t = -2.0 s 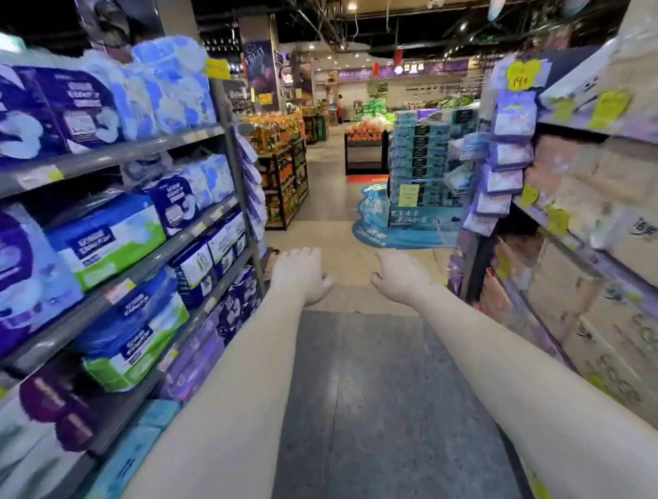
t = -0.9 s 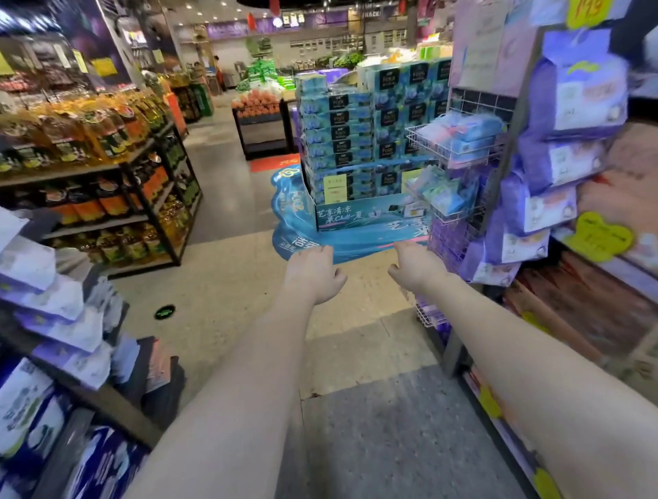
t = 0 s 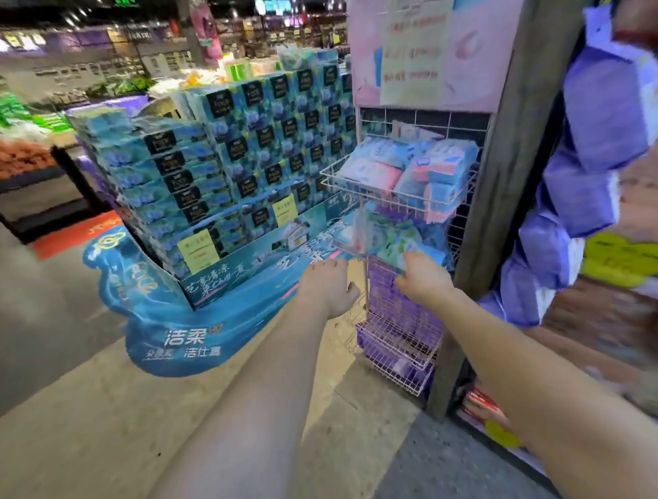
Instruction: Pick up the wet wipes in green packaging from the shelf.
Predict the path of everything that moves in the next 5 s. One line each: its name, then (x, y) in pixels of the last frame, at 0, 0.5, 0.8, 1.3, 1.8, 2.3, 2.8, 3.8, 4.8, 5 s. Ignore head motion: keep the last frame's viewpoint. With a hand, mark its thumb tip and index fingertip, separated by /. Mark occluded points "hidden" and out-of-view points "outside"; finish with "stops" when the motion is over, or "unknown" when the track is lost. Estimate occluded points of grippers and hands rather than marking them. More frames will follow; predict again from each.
green wet wipes packs (bunch): hidden (380, 234) (380, 234) (380, 234) (380, 234) (380, 234) (377, 231) (371, 247) (360, 239) (355, 244)
green wet wipes pack: hidden (392, 244) (392, 244) (392, 244) (392, 244) (392, 244) (400, 242) (402, 240) (362, 240) (349, 240)
left hand: (353, 282)/(341, 268) (357, 249)/(350, 241) (357, 243)/(355, 232) (344, 238)/(345, 229) (347, 240)/(351, 230) (357, 247)/(362, 233) (366, 245)/(369, 234) (353, 239)/(350, 233) (344, 231)/(343, 228) (337, 233)/(342, 232)
right hand: (403, 276)/(408, 269) (398, 250)/(400, 231) (399, 254)/(410, 243) (386, 256)/(407, 243) (397, 258)/(412, 236) (414, 266)/(433, 248) (409, 256)/(428, 251) (404, 259)/(428, 250) (362, 247)/(372, 249) (349, 248)/(360, 250)

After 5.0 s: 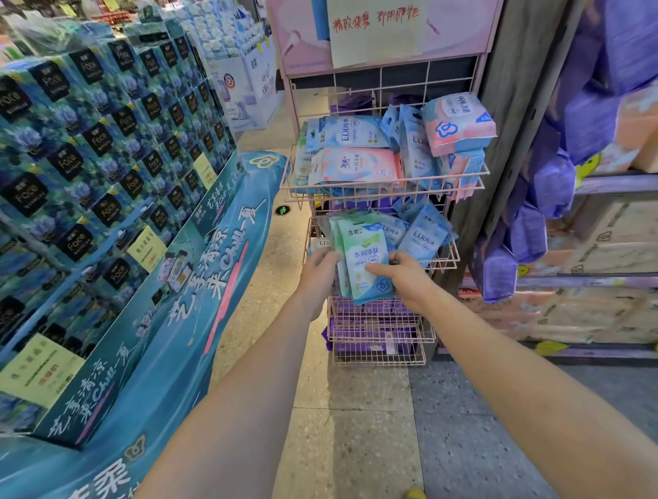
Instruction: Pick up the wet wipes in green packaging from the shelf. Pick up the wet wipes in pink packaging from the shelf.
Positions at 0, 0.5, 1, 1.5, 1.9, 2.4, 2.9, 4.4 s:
green wet wipes packs (bunch): (347, 257) (335, 257) (335, 255) (332, 251) (325, 252) (319, 256) (316, 258) (279, 133)
green wet wipes pack: hidden (364, 229) (364, 229) (366, 236) (368, 238) (362, 247) (342, 257) hidden
left hand: (341, 256)/(343, 252) (340, 265)/(320, 253) (338, 259)/(317, 250) (335, 253)/(315, 247) (327, 254)/(308, 247) (324, 257)/(304, 253) (321, 253)/(309, 252) (277, 143)/(265, 127)
right hand: (366, 268)/(378, 264) (339, 261)/(346, 260) (353, 257)/(360, 243) (373, 240)/(381, 240) (373, 245)/(381, 236) (366, 263)/(381, 257) (344, 271)/(358, 269) (340, 177)/(342, 148)

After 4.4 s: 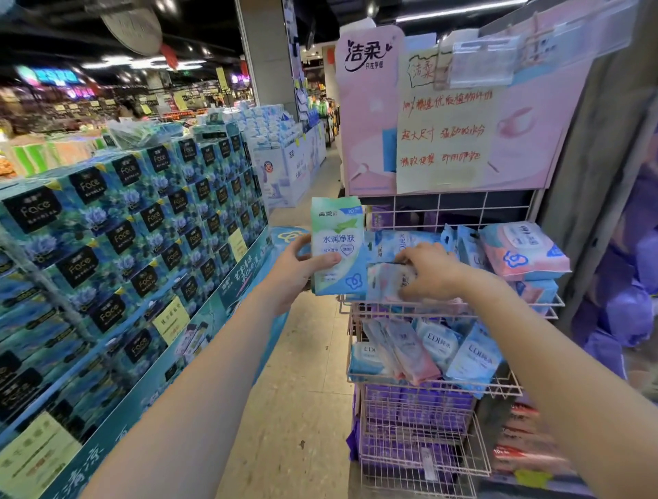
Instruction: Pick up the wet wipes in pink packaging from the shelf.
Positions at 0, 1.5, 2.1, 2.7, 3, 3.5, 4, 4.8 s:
green wet wipes packs (bunch): (338, 247) (340, 224) (359, 222) (358, 227) (351, 225) (335, 230) (334, 231) (341, 234)
pink wet wipes pack: (401, 284) (383, 282) (449, 237) (449, 270) (443, 272) (440, 259) stops
blue EDI wet wipes pack: (401, 247) (375, 259) (417, 217) (423, 243) (415, 238) (381, 217) stops
left hand: (339, 260)/(325, 241) (337, 236)/(332, 218) (356, 236)/(349, 218) (361, 241)/(347, 224) (352, 240)/(340, 222) (334, 243)/(324, 225) (332, 244)/(322, 226) (342, 249)/(330, 229)
right hand: (399, 295)/(397, 263) (392, 299)/(393, 258) (440, 239)/(466, 212) (443, 258)/(447, 232) (425, 254)/(422, 236) (379, 277)/(378, 274) (387, 264)/(392, 262) (375, 277)/(405, 246)

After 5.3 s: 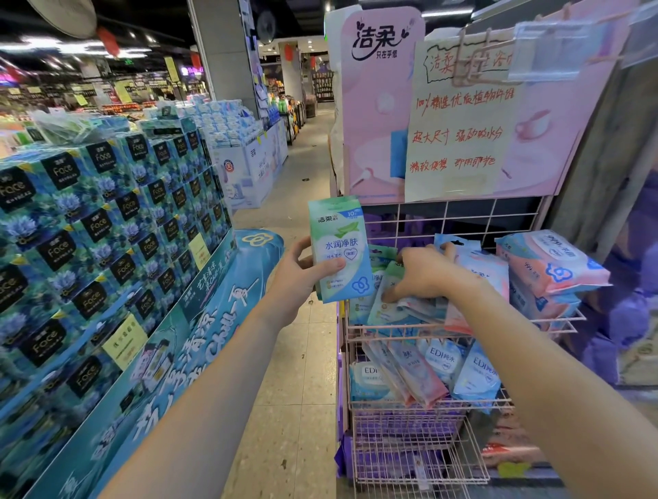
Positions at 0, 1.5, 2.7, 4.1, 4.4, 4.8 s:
green wet wipes packs (bunch): (341, 249) (324, 253) (354, 253) (364, 270) (357, 266) (351, 271)
green wet wipes pack: (391, 298) (375, 287) (390, 254) hidden hidden hidden
left hand: (345, 264)/(326, 242) (326, 268)/(309, 248) (359, 273)/(337, 246) (369, 292)/(356, 258) (366, 295)/(351, 262) (356, 307)/(345, 274)
right hand: (380, 298)/(403, 272) (368, 292)/(379, 269) (382, 261)/(372, 245) (373, 293)/(372, 253) (367, 287)/(384, 236) (381, 294)/(393, 254)

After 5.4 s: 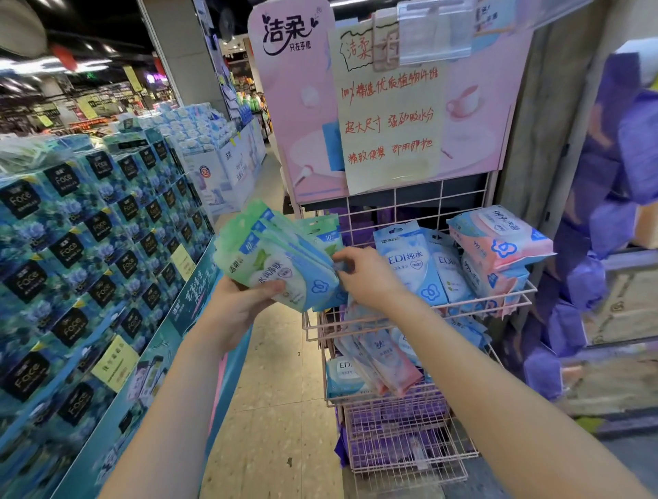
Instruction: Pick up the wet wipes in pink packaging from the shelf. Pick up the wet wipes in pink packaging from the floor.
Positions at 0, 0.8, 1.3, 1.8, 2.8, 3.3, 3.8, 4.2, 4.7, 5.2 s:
green wet wipes packs (bunch): (280, 262) (248, 268) (304, 260) (336, 269) (330, 284) (333, 283) (329, 282) (328, 266) (324, 282) (324, 282)
pink wet wipes pack: (366, 302) (366, 302) (366, 302) (373, 301) (383, 299) (388, 245) (368, 247) stops
blue EDI wet wipes pack: (411, 266) (411, 266) (411, 266) (411, 266) (402, 254) (449, 273) (448, 278) stops
left hand: (287, 290)/(277, 262) (253, 293)/(248, 269) (301, 284)/(292, 259) (332, 288)/(317, 260) (327, 293)/(304, 272) (333, 284)/(301, 258) (328, 268)/(290, 244) (353, 279)/(341, 258) (400, 374)/(392, 360) outside/(409, 492)
right hand: (335, 272)/(330, 258) (325, 297)/(335, 287) (349, 249)/(341, 238) (344, 286)/(348, 256) (385, 308)/(381, 294) (387, 240)/(393, 226) (391, 239)/(380, 204) (403, 246)/(386, 231) (422, 374)/(406, 334) outside

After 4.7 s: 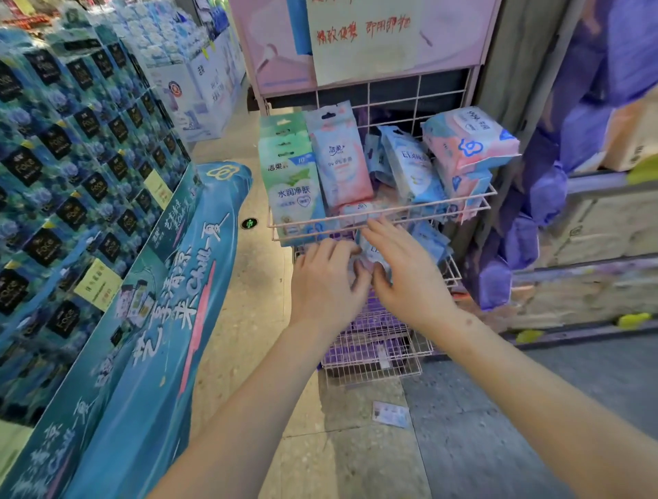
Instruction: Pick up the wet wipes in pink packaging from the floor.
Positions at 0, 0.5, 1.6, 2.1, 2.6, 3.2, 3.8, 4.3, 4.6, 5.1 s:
pink wet wipes pack: (391, 415) (391, 415) (391, 415) (391, 415) (386, 411) (379, 425) (384, 423) (413, 454) (440, 442) (500, 392)
left hand: (358, 265)/(353, 255) (374, 393)/(366, 372) (394, 423)/(385, 411) (383, 421)/(376, 409) (378, 422)/(372, 411) (373, 443)/(369, 430) (370, 447)/(365, 427) (413, 464)/(409, 459) (436, 450)/(433, 444) (486, 400)/(474, 386)
right hand: (379, 267)/(367, 231) (413, 393)/(412, 382) (416, 426)/(418, 418) (402, 421)/(401, 411) (394, 427)/(394, 408) (390, 448)/(381, 422) (391, 435)/(389, 432) (420, 443)/(423, 439) (444, 445)/(444, 429) (503, 397)/(503, 367)

